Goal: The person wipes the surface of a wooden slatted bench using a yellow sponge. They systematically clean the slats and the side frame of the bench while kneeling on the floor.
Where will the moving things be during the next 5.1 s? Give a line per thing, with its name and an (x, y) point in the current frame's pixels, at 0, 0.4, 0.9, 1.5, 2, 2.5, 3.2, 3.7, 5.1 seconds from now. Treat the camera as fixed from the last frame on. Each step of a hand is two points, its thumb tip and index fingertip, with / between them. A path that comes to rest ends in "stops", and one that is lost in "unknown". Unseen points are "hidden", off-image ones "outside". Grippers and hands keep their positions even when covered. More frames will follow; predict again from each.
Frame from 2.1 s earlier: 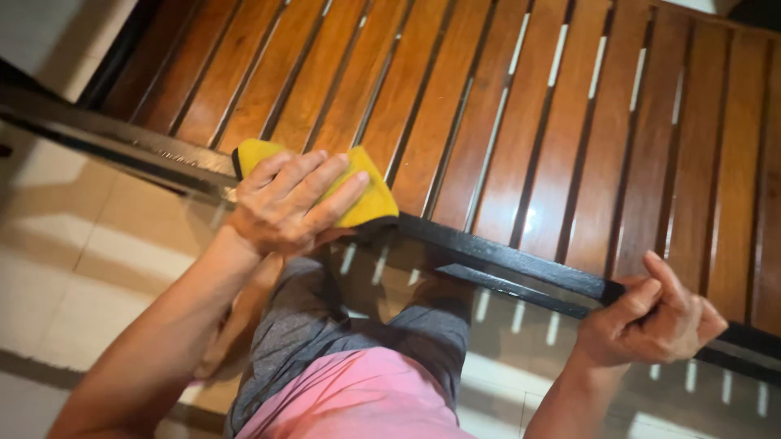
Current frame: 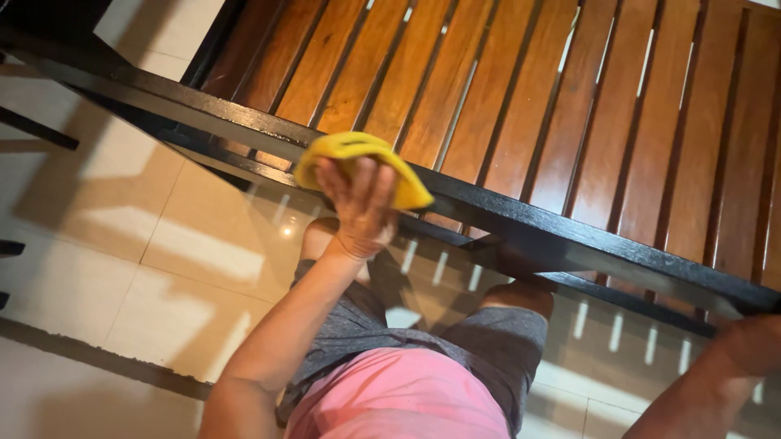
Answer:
yellow sponge cloth with black edge: (361, 166) (500, 227) (541, 270) (507, 272) (451, 264) (430, 247) (322, 197) (257, 169) (531, 352)
left hand: (392, 192)/(391, 168) (512, 250)/(553, 250) (527, 277)/(573, 288) (484, 274)/(524, 286) (438, 297)/(471, 280) (434, 267)/(461, 247) (339, 220)/(338, 187) (280, 190)/(257, 161) (501, 369)/(546, 362)

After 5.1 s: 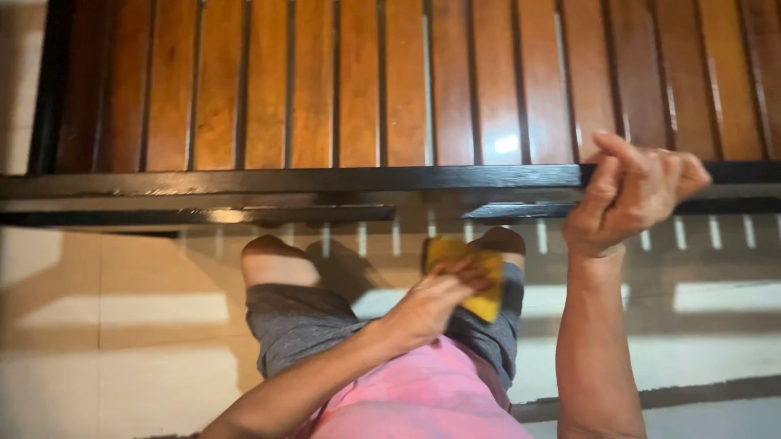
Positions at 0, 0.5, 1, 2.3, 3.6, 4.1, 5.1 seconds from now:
yellow sponge cloth with black edge: (465, 276) (512, 227) (557, 224) (585, 219) (484, 233) (516, 225) (529, 213)
left hand: (444, 303)/(480, 280) (513, 245)/(544, 215) (543, 257)/(582, 215) (592, 248)/(626, 228) (466, 238)/(496, 232) (507, 250)/(544, 219) (548, 243)/(633, 210)
right hand: (617, 162)/(598, 134) (758, 151)/(737, 127) (775, 164)/(761, 117) (755, 169)/(743, 142) (742, 183)/(731, 161) (760, 196)/(739, 170) outside

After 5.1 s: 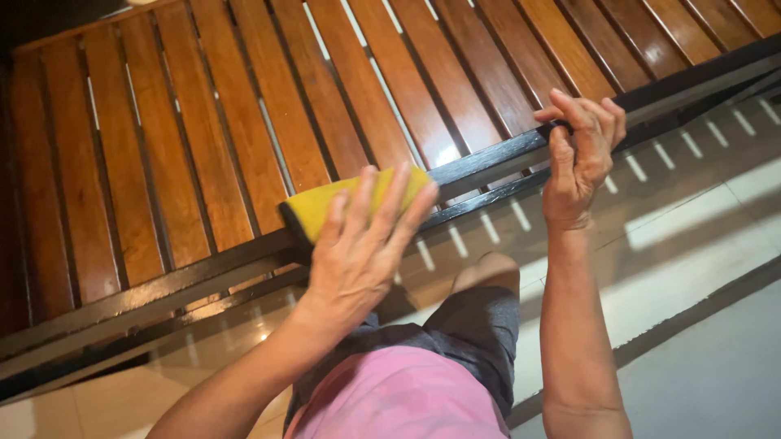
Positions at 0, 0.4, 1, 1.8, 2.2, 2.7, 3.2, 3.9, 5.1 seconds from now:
yellow sponge cloth with black edge: (356, 205) (500, 138) (517, 142) (424, 178) (305, 220) (298, 229) (246, 276) (446, 204) (418, 168)
left hand: (390, 226)/(429, 177) (559, 155)/(568, 106) (498, 200)/(510, 164) (414, 220)/(462, 183) (337, 248)/(364, 216) (321, 254)/(350, 215) (272, 310)/(292, 273) (449, 214)/(447, 203) (437, 192)/(437, 179)
right hand: (554, 129)/(552, 92) (624, 116)/(619, 71) (644, 83)/(596, 56) (569, 94)/(560, 93) (568, 103)/(555, 103) (382, 174)/(384, 178) (387, 181)/(385, 177) (504, 193)/(531, 173) (501, 190)/(530, 175)

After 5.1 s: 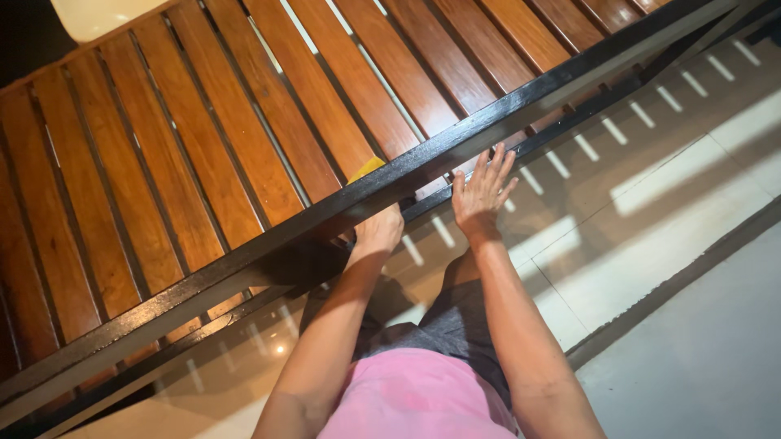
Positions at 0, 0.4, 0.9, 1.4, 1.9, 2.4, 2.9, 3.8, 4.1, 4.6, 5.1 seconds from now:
yellow sponge cloth with black edge: (367, 172) (378, 168) (401, 155) (398, 158) (398, 166) (386, 133) (416, 166) (433, 149) (429, 155) (436, 144) (434, 128)
left hand: (392, 193)/(390, 178) (391, 195)/(392, 191) (420, 163)/(423, 153) (412, 172)/(410, 153) (425, 186)/(421, 173) (410, 139)/(410, 121) (429, 179)/(428, 164) (447, 169)/(450, 149) (443, 175)/(445, 157) (460, 164)/(462, 143) (465, 142)/(459, 115)
right hand: (459, 174)/(487, 151) (458, 173)/(485, 150) (456, 172)/(484, 151) (456, 174)/(485, 153) (457, 178)/(486, 155) (460, 176)/(487, 153) (461, 174)/(490, 150) (457, 175)/(486, 158) (455, 175)/(484, 155) (450, 186)/(479, 162) (443, 192)/(481, 157)

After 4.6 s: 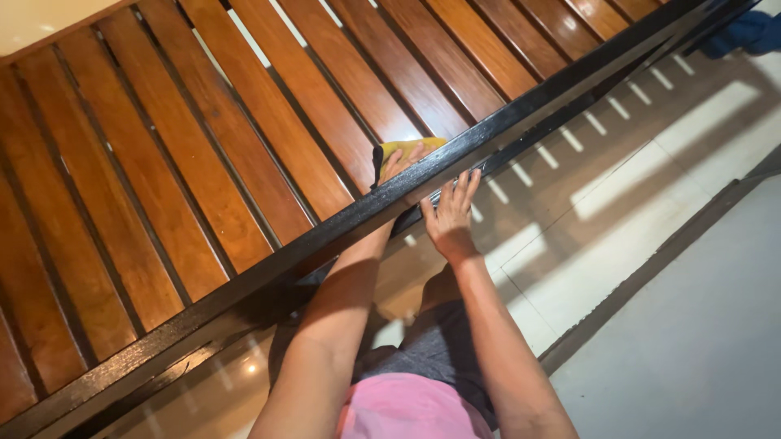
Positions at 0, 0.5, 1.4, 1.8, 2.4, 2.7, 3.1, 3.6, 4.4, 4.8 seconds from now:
yellow sponge cloth with black edge: (408, 157) (406, 141) (365, 179) (367, 161) (335, 183) (318, 160) (328, 183) (315, 151) (396, 158) (396, 159)
left hand: (432, 178)/(434, 157) (437, 156)/(431, 129) (409, 196)/(407, 186) (397, 178)/(393, 150) (372, 194)/(348, 168) (348, 158)/(322, 133) (361, 199)/(339, 169) (336, 158)/(324, 129) (411, 176)/(417, 158) (411, 182)/(418, 166)
right hand: (422, 202)/(450, 179) (414, 208)/(453, 173) (414, 217)/(459, 164) (416, 216)/(462, 165) (415, 216)/(463, 166) (413, 215)/(461, 167) (410, 214)/(458, 165) (413, 209)/(460, 167) (412, 212)/(458, 169) (411, 215)/(454, 175)

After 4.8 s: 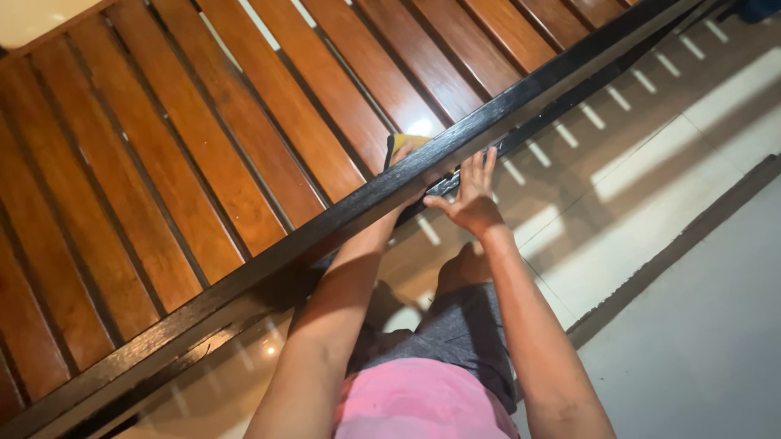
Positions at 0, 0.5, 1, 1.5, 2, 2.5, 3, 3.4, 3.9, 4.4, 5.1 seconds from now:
yellow sponge cloth with black edge: (409, 150) (409, 154) (408, 115) (413, 146) (358, 121) (369, 140) (353, 112) (348, 109) (355, 110) (393, 102) (420, 139)
left hand: (425, 173)/(431, 156) (428, 179)/(434, 164) (427, 128)/(433, 101) (424, 172)/(442, 143) (384, 126)/(375, 102) (393, 151)/(392, 123) (377, 119)/(371, 92) (373, 118)/(367, 94) (384, 122)/(377, 95) (419, 111)/(419, 84) (442, 150)/(442, 125)
right hand: (426, 207)/(469, 163) (426, 209)/(467, 161) (429, 206)/(470, 163) (430, 204)/(471, 154) (428, 206)/(471, 156) (425, 204)/(467, 158) (424, 203)/(448, 155) (427, 206)/(459, 150) (425, 198)/(455, 143) (432, 195)/(445, 162) (420, 207)/(453, 154)

